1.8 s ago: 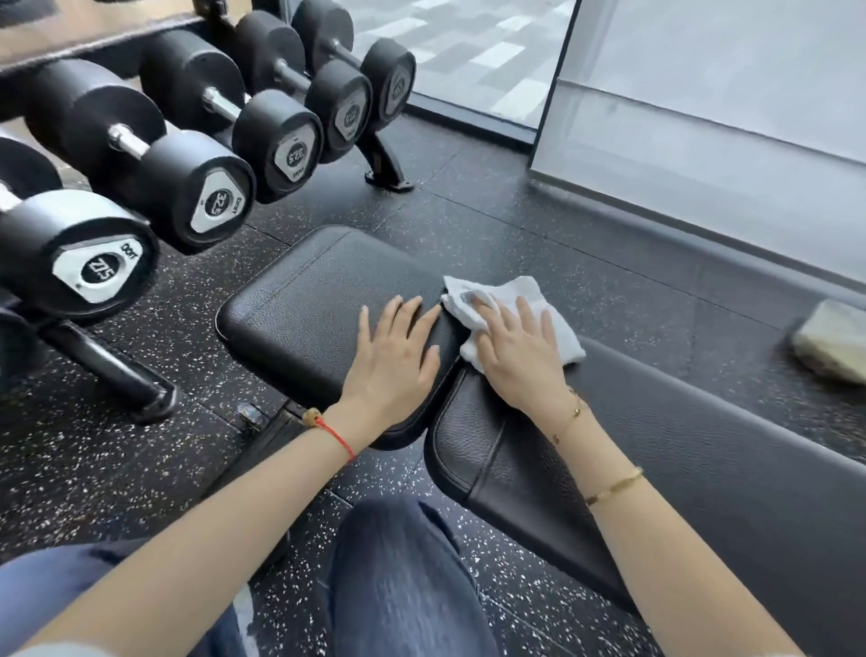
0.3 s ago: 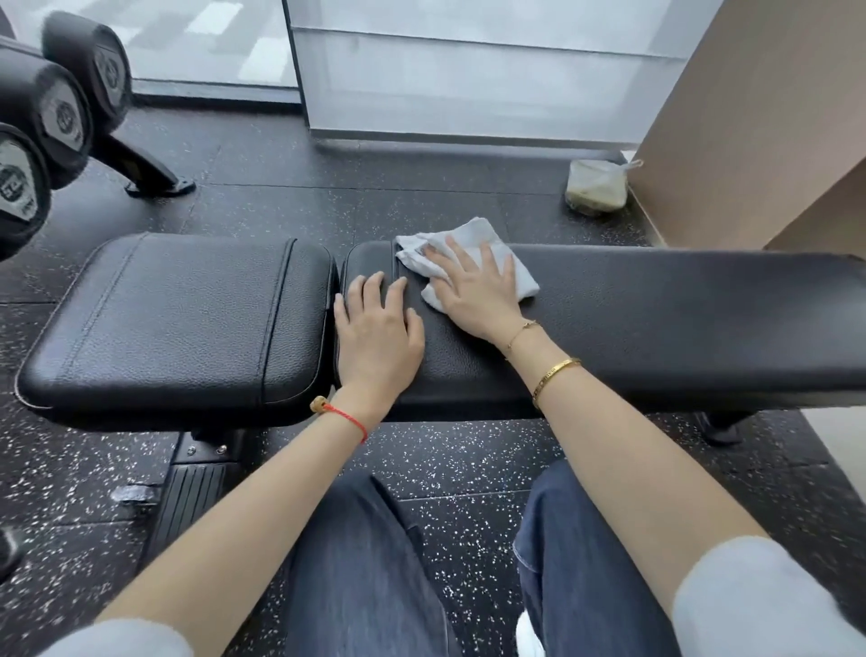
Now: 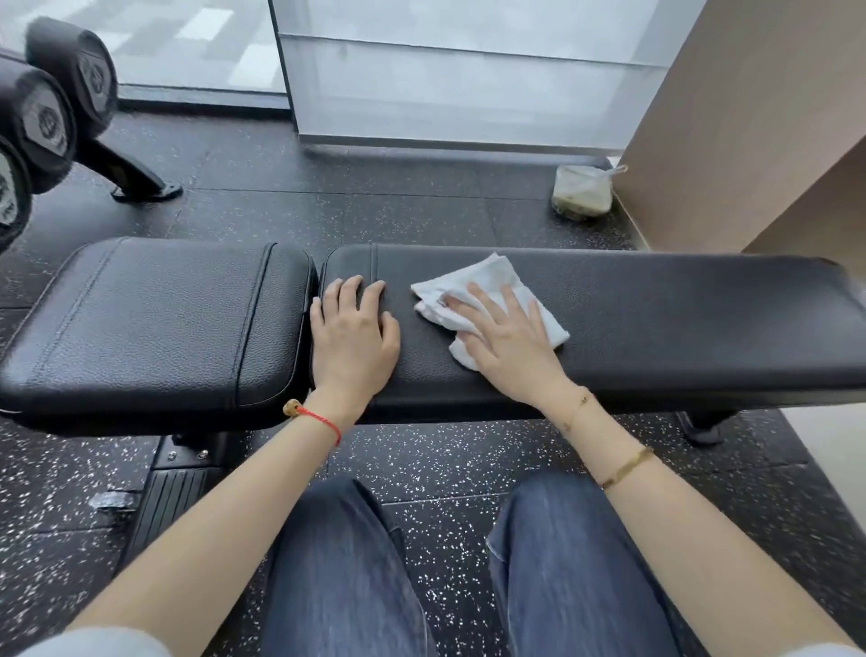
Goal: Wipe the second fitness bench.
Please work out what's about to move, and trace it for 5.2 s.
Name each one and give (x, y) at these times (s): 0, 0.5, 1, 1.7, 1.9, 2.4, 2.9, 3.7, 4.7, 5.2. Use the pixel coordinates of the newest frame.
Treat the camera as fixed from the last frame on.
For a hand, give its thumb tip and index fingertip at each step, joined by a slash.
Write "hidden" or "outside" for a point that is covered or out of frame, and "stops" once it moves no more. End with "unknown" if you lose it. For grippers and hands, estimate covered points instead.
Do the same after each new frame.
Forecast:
white folded towel: (490, 309) (566, 321) (655, 317) (716, 306) (640, 281) (734, 303) (709, 286) (743, 322) (820, 319) (728, 326)
left hand: (383, 315)/(373, 284) (456, 311)/(437, 283) (515, 314)/(502, 288) (515, 317)/(502, 291) (514, 317)/(503, 290) (513, 317)/(502, 291) (512, 317)/(501, 292) (588, 321)/(576, 295) stops
right hand: (467, 329)/(452, 293) (539, 339)/(525, 303) (629, 330)/(616, 297) (687, 309)/(680, 281) (611, 290)/(602, 260) (703, 299)/(699, 273) (680, 283)/(675, 257) (713, 329)/(699, 297) (788, 319)/(781, 293) (701, 336)/(686, 304)

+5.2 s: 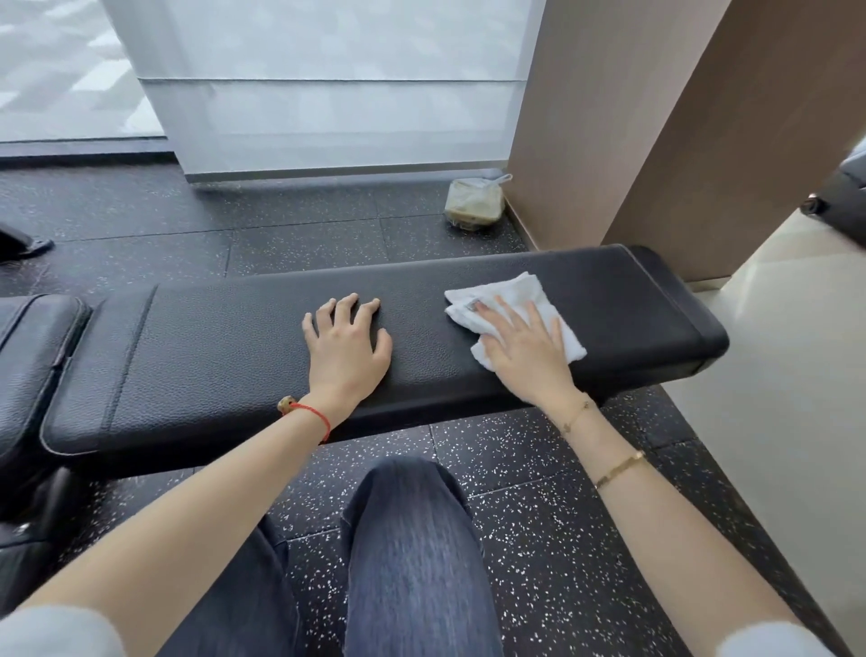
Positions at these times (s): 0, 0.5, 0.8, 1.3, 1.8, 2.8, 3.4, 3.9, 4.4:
white folded towel: (516, 320) (316, 314) (293, 285) (408, 309) (371, 336) (604, 328) (568, 296) (493, 302) (472, 276)
left hand: (382, 334)/(372, 305) (193, 364)/(182, 341) (186, 364)/(178, 340) (187, 366)/(178, 339) (184, 366)/(177, 338) (410, 338)/(408, 312) (408, 341)/(407, 315) (408, 341)/(405, 315) (223, 345)/(216, 326)
right hand: (491, 333)/(479, 303) (285, 338)/(272, 304) (259, 300)/(253, 272) (380, 321)/(373, 291) (347, 355)/(336, 322) (577, 328)/(576, 301) (544, 311)/(532, 285) (469, 320)/(457, 291) (443, 279)/(441, 255)

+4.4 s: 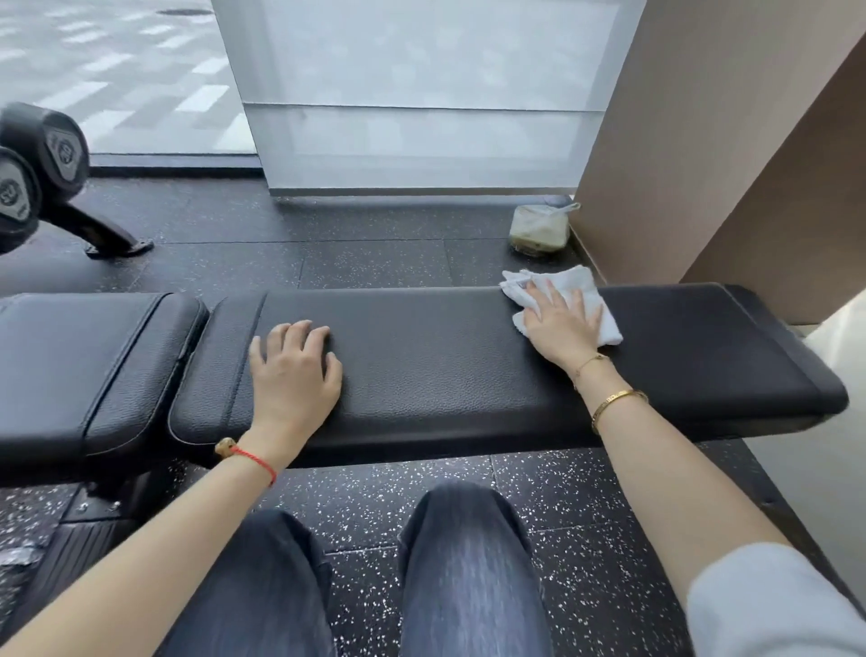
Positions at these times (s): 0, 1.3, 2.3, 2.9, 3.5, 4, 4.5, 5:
white folded towel: (560, 306) (372, 315) (392, 354) (528, 350) (488, 350) (482, 339) (467, 344) (452, 330)
left hand: (325, 356)/(317, 338) (272, 368)/(268, 341) (235, 374)/(231, 347) (328, 362)/(329, 335) (352, 362)/(352, 340) (353, 364)/(353, 339) (382, 347)/(384, 323) (367, 324)/(376, 315)
right hand: (532, 308)/(529, 283) (342, 330)/(334, 300) (369, 374)/(356, 340) (498, 357)/(492, 323) (460, 367)/(451, 331) (442, 342)/(445, 304) (484, 339)/(507, 327) (467, 313)/(468, 314)

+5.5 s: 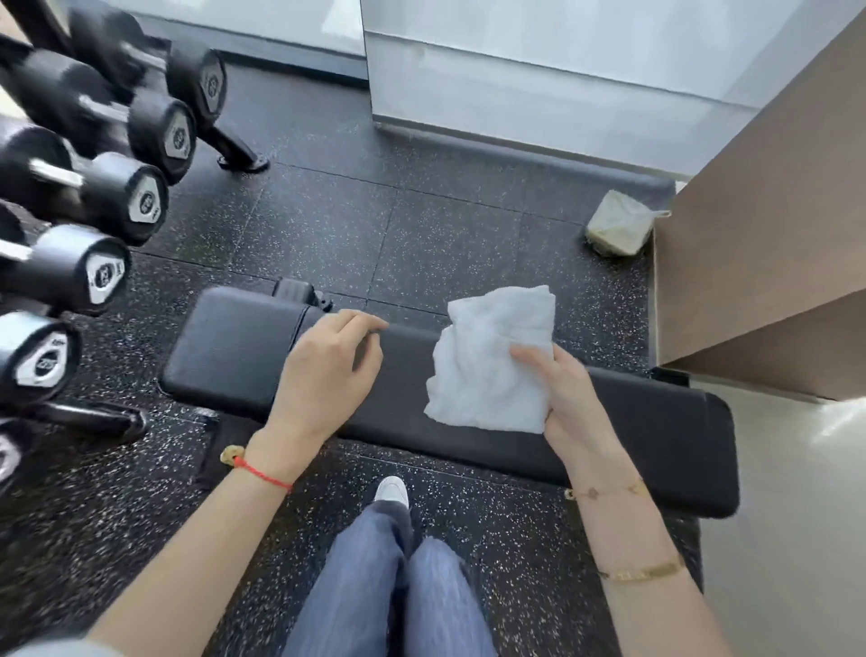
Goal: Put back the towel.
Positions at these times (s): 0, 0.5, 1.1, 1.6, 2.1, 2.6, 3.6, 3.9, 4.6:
white folded towel: (492, 360) (456, 293) (413, 308) outside hidden hidden hidden hidden hidden
left hand: (371, 340)/(379, 329) (137, 321)/(171, 286) outside unknown
right hand: (508, 347)/(500, 340) (496, 256)/(469, 246) (449, 231)/(404, 239) outside unknown

